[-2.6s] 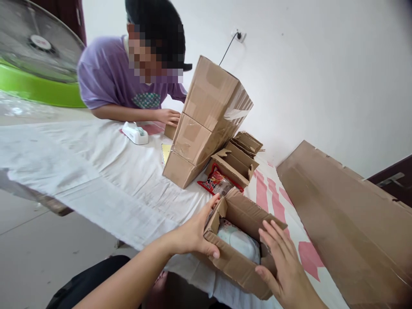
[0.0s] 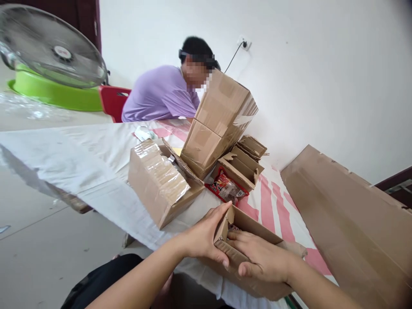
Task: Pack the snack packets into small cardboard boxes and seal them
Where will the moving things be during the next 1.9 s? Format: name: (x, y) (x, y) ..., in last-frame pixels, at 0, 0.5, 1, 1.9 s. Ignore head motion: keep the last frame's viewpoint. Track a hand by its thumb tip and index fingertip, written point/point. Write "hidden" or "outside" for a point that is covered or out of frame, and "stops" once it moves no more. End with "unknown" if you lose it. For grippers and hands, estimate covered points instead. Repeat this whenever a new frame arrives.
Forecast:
small open cardboard box: (252, 253) (252, 250) (255, 249) (250, 239)
teal and pink packet with white lid: (248, 243) (248, 243) (243, 239) (245, 228)
left hand: (230, 272)/(231, 201) (231, 263)/(222, 192) (232, 266)/(234, 220) (227, 256)/(226, 215)
right hand: (241, 278)/(218, 248) (227, 275)/(223, 218) (250, 251)/(245, 235) (258, 254)/(259, 222)

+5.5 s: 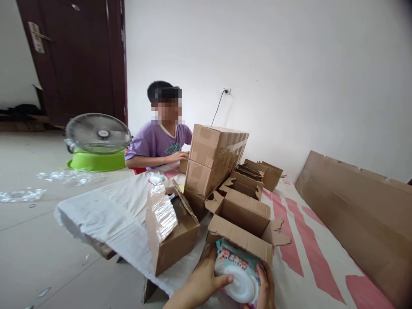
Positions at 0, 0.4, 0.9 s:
teal and pink packet with white lid: (238, 275) (234, 257) (228, 254)
left hand: (232, 278)/(222, 245) (221, 274)/(213, 237) (220, 277)/(212, 237)
right hand: (249, 291)/(260, 261) (249, 278)/(252, 245) (240, 265)/(232, 242)

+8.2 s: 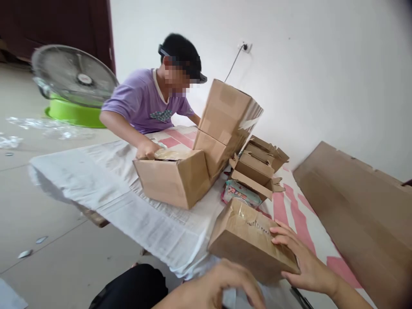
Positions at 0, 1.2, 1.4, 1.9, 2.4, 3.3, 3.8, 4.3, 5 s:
small cardboard box with shiny tape: (251, 242) (287, 248) (290, 252) (302, 250) (308, 246) (308, 251) (280, 265) (293, 256) (281, 254)
green utility knife: (301, 300) (304, 235) (290, 229) (338, 271) (323, 308) outside stops
white and yellow snack packet: hidden hidden hidden hidden hidden hidden (275, 244) (275, 244) (265, 236)
right hand: (283, 270)/(271, 243) (307, 240)/(299, 226) (273, 229)/(260, 218) (327, 270)/(313, 255) (318, 285)/(309, 272) unknown

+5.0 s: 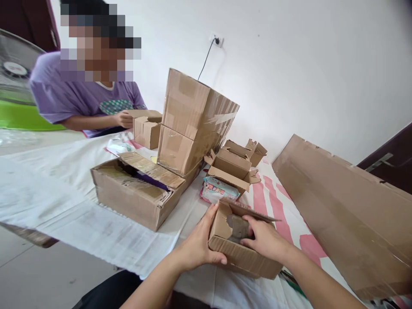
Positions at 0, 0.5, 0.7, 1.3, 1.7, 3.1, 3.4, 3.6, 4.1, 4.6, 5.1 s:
small cardboard box with shiny tape: (245, 239) (246, 243) (244, 245) (224, 215) (223, 195) stops
white and yellow snack packet: (238, 227) (240, 233) (237, 241) (256, 288) (252, 266) (243, 214) (231, 219) (215, 234) (210, 233) (217, 227) (221, 223)
left hand: (228, 265)/(218, 203) (222, 270)/(217, 204) (218, 266)/(212, 203) (193, 222)/(190, 201) (227, 273)/(229, 253) (226, 216)/(218, 203) (216, 213)/(208, 207) (205, 215)/(197, 212) (189, 233)/(184, 212) (196, 224)/(194, 208) (198, 217)/(196, 205)
right hand: (244, 240)/(242, 218) (244, 243)/(242, 230) (252, 234)/(249, 237) (274, 269)/(268, 266) (256, 273)/(266, 257) (256, 240)/(260, 223) (238, 244)/(248, 227) (226, 253)/(231, 238) (216, 261)/(221, 244) (220, 256)/(235, 237) (199, 263)/(193, 252)

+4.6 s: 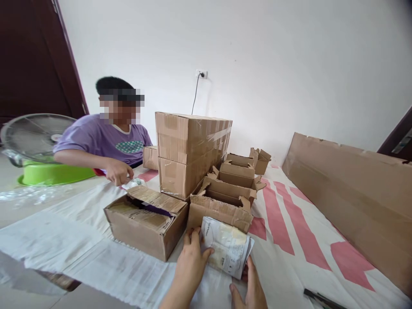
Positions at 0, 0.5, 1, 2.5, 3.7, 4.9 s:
wide cardboard box with slit top: (147, 221) (147, 221) (147, 221) (147, 221) (147, 221) (239, 265)
white and yellow snack packet: (227, 247) (227, 243) (226, 231) (223, 206) stops
left hand: (205, 247)/(201, 230) (206, 239)/(202, 226) (205, 238)/(200, 221) (213, 252)/(210, 236) (179, 248)/(184, 245) (207, 240)/(214, 234)
right hand: (237, 281)/(249, 256) (212, 292)/(203, 280) (217, 259)/(204, 251) (236, 226)/(229, 220) (168, 240)/(186, 206) unknown

